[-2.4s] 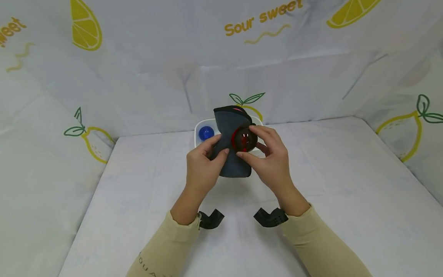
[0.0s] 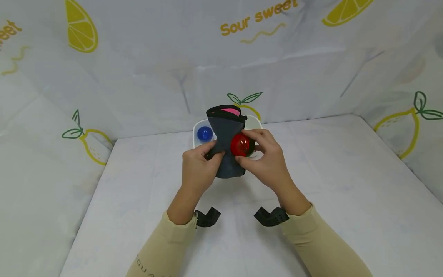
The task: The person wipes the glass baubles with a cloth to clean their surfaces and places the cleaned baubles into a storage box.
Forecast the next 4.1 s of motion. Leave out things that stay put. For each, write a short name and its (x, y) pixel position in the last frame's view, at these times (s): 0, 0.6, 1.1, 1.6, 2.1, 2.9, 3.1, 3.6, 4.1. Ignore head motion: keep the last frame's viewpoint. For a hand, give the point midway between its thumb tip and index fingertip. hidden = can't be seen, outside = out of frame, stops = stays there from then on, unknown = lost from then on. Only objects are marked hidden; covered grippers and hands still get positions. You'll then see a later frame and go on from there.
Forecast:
left hand: (227, 146) (233, 153) (228, 145) stops

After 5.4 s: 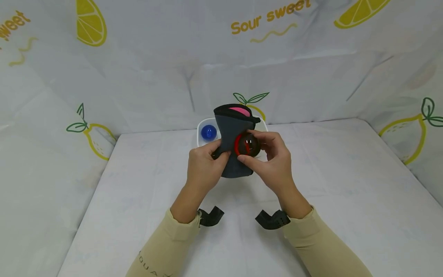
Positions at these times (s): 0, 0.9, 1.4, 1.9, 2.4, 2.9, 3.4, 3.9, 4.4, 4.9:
dark gray cloth with pink lining: (230, 141) (233, 145) (237, 148) (228, 144) stops
red glass bauble: (248, 145) (250, 138) (253, 136) (244, 145) stops
right hand: (253, 146) (255, 142) (261, 136) (250, 147) (248, 149) (251, 144) (249, 145) stops

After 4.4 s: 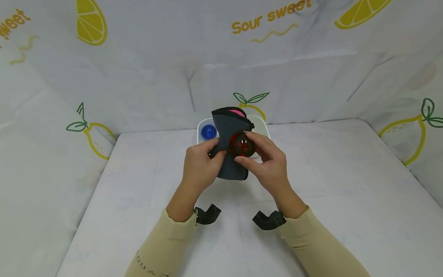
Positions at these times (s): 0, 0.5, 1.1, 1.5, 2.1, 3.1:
dark gray cloth with pink lining: (227, 143) (228, 143) (224, 142) (189, 135) (174, 151) (185, 159)
red glass bauble: (242, 145) (245, 144) (253, 142) (259, 138) (253, 139) (251, 135)
left hand: (230, 147) (230, 146) (219, 141) (183, 135) (167, 149) (184, 159)
right hand: (247, 147) (247, 145) (256, 140) (260, 134) (253, 139) (254, 134)

